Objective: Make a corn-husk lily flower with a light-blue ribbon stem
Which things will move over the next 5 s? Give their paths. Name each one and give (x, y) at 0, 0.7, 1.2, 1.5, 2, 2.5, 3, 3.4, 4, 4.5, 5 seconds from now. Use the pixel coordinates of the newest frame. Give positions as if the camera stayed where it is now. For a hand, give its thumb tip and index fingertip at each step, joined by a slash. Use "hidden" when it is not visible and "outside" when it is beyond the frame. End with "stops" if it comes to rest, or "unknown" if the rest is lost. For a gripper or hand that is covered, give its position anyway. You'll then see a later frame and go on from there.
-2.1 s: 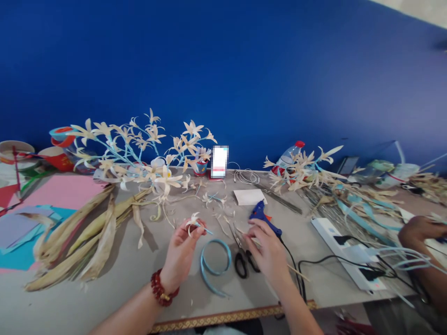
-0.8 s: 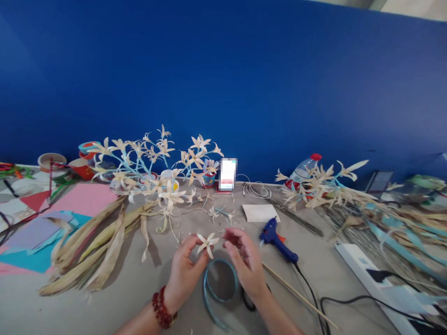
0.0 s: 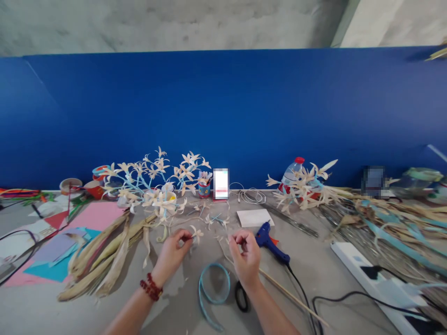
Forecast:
small corn-husk lily flower: (196, 234) (194, 221) (186, 235) (180, 245) stops
coiled light-blue ribbon: (214, 285) (214, 285) (214, 285) (214, 285) (176, 279) (148, 249) (150, 239) stops
pale green corn-husk strip: (163, 235) hidden hidden hidden hidden hidden hidden (186, 265) (207, 259) (214, 255) (209, 254)
left hand: (191, 238)/(192, 239) (192, 226)/(194, 226) (183, 245)/(186, 247) (189, 284)/(200, 276) (161, 291)/(170, 295) (150, 241)/(150, 244) (152, 229)/(152, 230) (176, 273)/(176, 280) (198, 272)/(197, 274) (192, 264)/(197, 269) (202, 260)/(200, 266)
right hand: (233, 236)/(237, 245) (239, 232)/(238, 233) (241, 228)/(241, 224) (237, 223)/(237, 222) (236, 255)/(233, 254) (218, 271)/(222, 279) (232, 271)/(233, 274) (218, 260)/(220, 281) (203, 256)/(207, 264) (209, 254)/(214, 261) (207, 263)/(209, 267)

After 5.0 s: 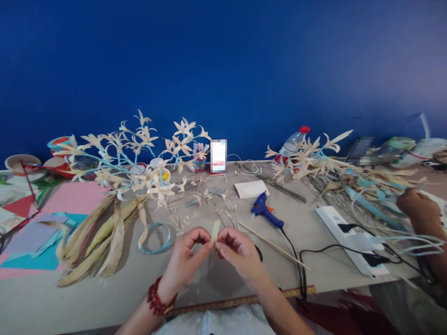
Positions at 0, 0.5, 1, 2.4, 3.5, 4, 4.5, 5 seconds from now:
pale green corn-husk strip: (215, 232) (217, 229) (210, 230) (234, 234) (222, 245) (220, 246) (218, 245) (216, 257)
left hand: (211, 242)/(210, 246) (208, 242)/(210, 247) (179, 231)/(181, 230) (196, 248)/(201, 252) (199, 259)/(193, 268) (206, 251)/(210, 240) (217, 247)/(214, 257) (214, 259)/(212, 272)
right hand: (216, 244)/(219, 247) (218, 243)/(218, 248) (245, 234)/(248, 237) (226, 239)/(231, 241) (252, 225)/(251, 231) (232, 234)/(228, 244) (223, 247)/(219, 251) (262, 227)/(258, 225)

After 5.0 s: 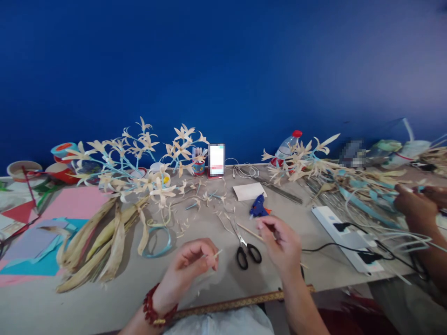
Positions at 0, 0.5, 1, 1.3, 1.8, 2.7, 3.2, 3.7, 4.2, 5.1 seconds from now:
pale green corn-husk strip: (216, 255) (218, 247) (212, 251) (212, 252) (213, 246) (211, 241) (212, 241) (212, 244) (212, 248) (214, 239)
left hand: (214, 257)/(213, 269) (219, 248)/(214, 257) (212, 252)/(208, 258) (212, 247)/(208, 258) (200, 241)/(198, 248) (209, 240)/(208, 245) (211, 236)/(211, 242) (215, 239)/(212, 243) (215, 250)/(212, 246) (211, 241)/(210, 241)
right hand: (260, 226)/(256, 224) (266, 244)/(261, 236) (231, 245)/(227, 243) (220, 246)/(217, 249) (231, 248)/(226, 245) (216, 240)/(214, 245) (214, 242)/(217, 243) (213, 246)/(215, 244) (216, 246)/(221, 243) (217, 242)/(215, 237)

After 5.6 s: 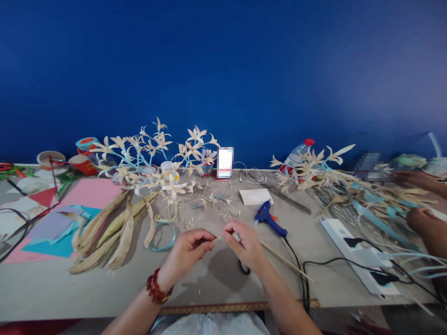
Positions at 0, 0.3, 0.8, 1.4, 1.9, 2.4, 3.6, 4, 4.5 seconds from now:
pale green corn-husk strip: (217, 238) (218, 241) (220, 243) (224, 245) (221, 246) (219, 242) (212, 237) (215, 230) (211, 229)
left hand: (214, 242)/(216, 242) (211, 243)/(215, 247) (211, 244)/(213, 253) (211, 251)/(216, 256) (213, 249)/(214, 257) (207, 248)/(209, 257) (200, 242)/(201, 249) (206, 233)/(205, 240) (208, 230)/(210, 231)
right hand: (222, 232)/(224, 239) (221, 232)/(230, 246) (223, 246)/(224, 240) (237, 229)/(241, 255) (221, 238)/(225, 249) (228, 230)/(237, 246) (214, 240)/(212, 237) (214, 234)/(212, 215) (214, 228)/(217, 237)

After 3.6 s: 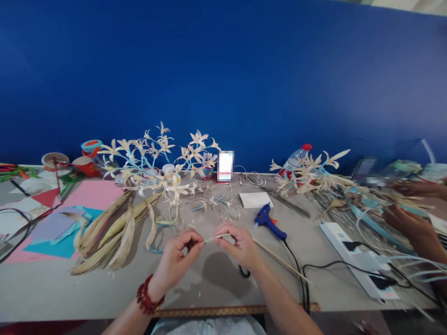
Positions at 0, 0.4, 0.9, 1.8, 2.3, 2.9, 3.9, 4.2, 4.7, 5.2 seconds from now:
left hand: (201, 242)/(202, 250) (207, 234)/(206, 241) (209, 231)/(211, 232) (203, 232)/(207, 232) (205, 232)/(204, 235) (205, 230)/(204, 234) (207, 240)/(211, 241) (209, 238)/(211, 239) (208, 231)/(206, 235) (208, 230)/(207, 234)
right hand: (215, 241)/(213, 238) (215, 235)/(213, 217) (215, 229)/(217, 238) (207, 238)/(206, 249) (212, 234)/(209, 237) (212, 233)/(210, 237) (214, 240)/(213, 241) (214, 240)/(213, 242) (214, 238)/(211, 237) (213, 235)/(210, 237)

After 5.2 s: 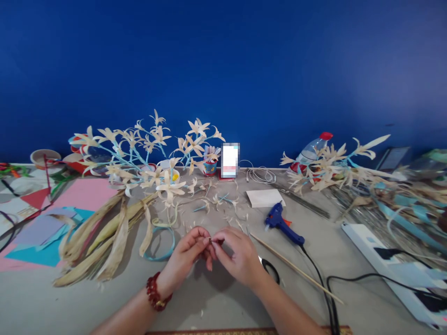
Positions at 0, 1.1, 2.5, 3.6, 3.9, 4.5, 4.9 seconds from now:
left hand: (210, 237)/(209, 241) (208, 237)/(214, 236) (209, 242)/(209, 245) (208, 243)/(213, 236) (211, 242)/(212, 251) (209, 240)/(210, 247) (207, 240)/(210, 241)
right hand: (216, 242)/(212, 244) (223, 230)/(224, 233) (215, 238)/(218, 242) (219, 232)/(221, 235) (216, 235)/(218, 240) (219, 233)/(220, 235) (222, 230)/(224, 233)

